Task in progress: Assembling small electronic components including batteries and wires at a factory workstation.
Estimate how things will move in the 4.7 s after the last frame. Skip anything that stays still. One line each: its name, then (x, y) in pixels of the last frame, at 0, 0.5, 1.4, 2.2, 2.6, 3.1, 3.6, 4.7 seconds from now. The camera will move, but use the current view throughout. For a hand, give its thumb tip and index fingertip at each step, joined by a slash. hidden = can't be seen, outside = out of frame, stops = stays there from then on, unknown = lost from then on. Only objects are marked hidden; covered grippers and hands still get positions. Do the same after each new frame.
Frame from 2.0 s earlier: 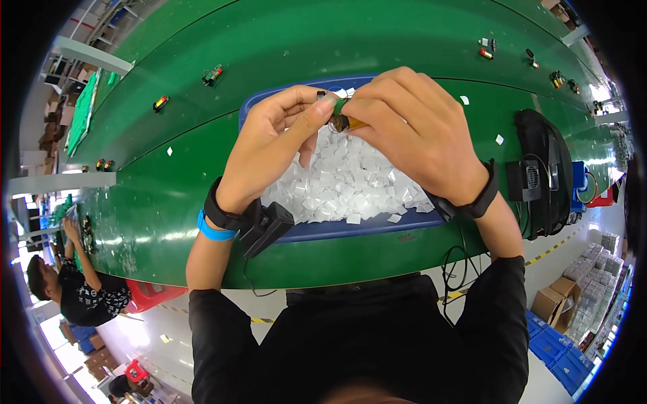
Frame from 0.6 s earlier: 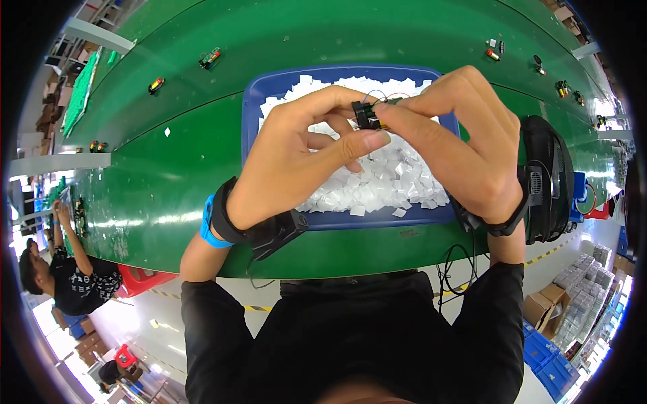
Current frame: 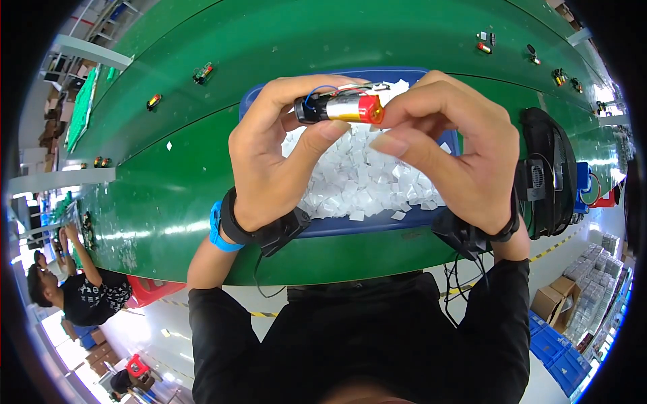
battery and circuit board assembly: (341, 107) (351, 110) (341, 111) (348, 135) (352, 139) (356, 129) (356, 125) (368, 152)
left hand: (347, 123)/(340, 77) (351, 143)/(339, 92) (348, 132)/(334, 92) (343, 138)/(362, 121) (363, 159)/(366, 129) (352, 131)/(366, 122) (345, 125)/(367, 129) (336, 115)/(378, 149)
right hand: (377, 149)/(393, 120) (377, 129)/(383, 114) (374, 118)/(368, 107) (377, 147)/(373, 129) (379, 146)/(361, 124) (374, 158)/(355, 107) (374, 165)/(361, 104) (386, 188)/(358, 124)

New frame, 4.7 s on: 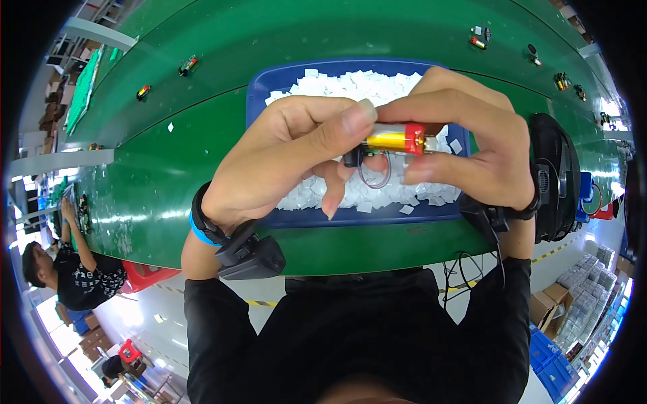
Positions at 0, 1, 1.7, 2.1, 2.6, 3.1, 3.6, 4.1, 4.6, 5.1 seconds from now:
battery and circuit board assembly: (389, 140) (390, 103) (398, 101) (392, 100) (378, 94) (378, 84) (378, 96) (376, 104) (332, 25) (236, 55)
battery and circuit board assembly: (479, 37) (479, 37) (479, 37) (479, 37) (479, 37) (479, 37) (479, 37) (479, 37) (479, 37) (451, 29)
left hand: (363, 98)/(398, 139) (354, 65)/(389, 98) (367, 122)/(365, 65) (361, 118)/(362, 65) (355, 111)/(356, 61) (351, 106)/(353, 53) (360, 111)/(366, 65) (361, 112)/(369, 74) (322, 44)/(313, 20) (236, 52)/(230, 38)
right hand: (404, 179)/(381, 111) (405, 127)/(397, 81) (416, 119)/(404, 73) (416, 121)/(400, 73) (439, 98)/(400, 63) (428, 94)/(400, 62) (419, 104)/(399, 77) (414, 107)/(395, 84) (403, 57)/(395, 28) (451, 22)/(451, 15)

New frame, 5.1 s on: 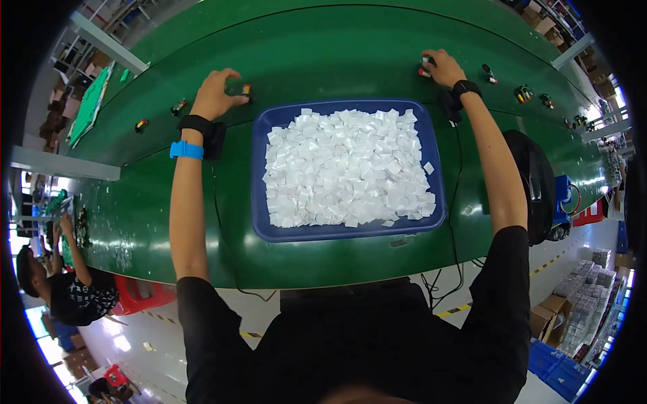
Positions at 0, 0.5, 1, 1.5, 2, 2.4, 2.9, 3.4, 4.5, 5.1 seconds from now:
battery and circuit board assembly: (427, 68) (388, 70) (346, 109) (338, 110) (342, 112) (346, 113) (343, 121) (353, 119) (356, 141) (360, 146)
left hand: (245, 90)/(241, 76) (345, 112)/(350, 117) (343, 116)/(348, 122) (341, 143)/(338, 120) (334, 127)/(336, 117) (328, 117)/(333, 117) (331, 128)/(329, 133) (346, 140)/(341, 125) (350, 143)/(346, 156) (338, 125)/(353, 138)
right hand: (428, 61)/(428, 54) (398, 57)/(387, 47) (363, 119)/(359, 108) (357, 129)/(363, 115) (358, 122)/(365, 117) (368, 107)/(364, 87) (360, 132)/(349, 108) (364, 127)/(361, 98) (365, 144)/(363, 123) (381, 159)/(377, 136)

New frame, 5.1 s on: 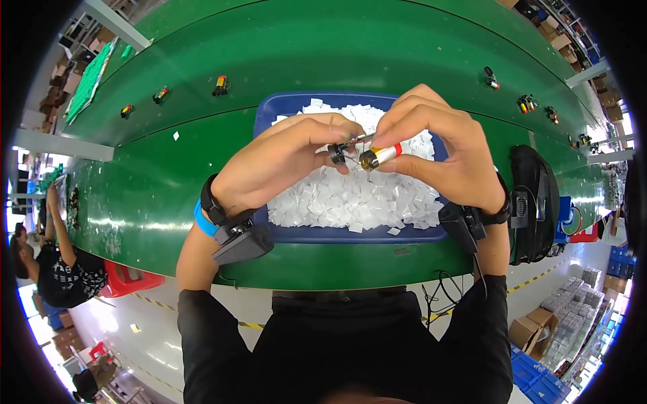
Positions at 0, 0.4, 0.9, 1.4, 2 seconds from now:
battery and circuit board assembly: (367, 153) (367, 142) (367, 149) (371, 135) (385, 133)
left hand: (342, 124)/(358, 140) (340, 105)/(366, 119) (358, 126)/(365, 133) (364, 133)/(374, 128) (378, 155)/(378, 112)
right hand: (388, 166)/(386, 141) (388, 163)/(390, 138) (393, 155)/(389, 139) (400, 151)/(393, 140) (412, 144)/(420, 121)

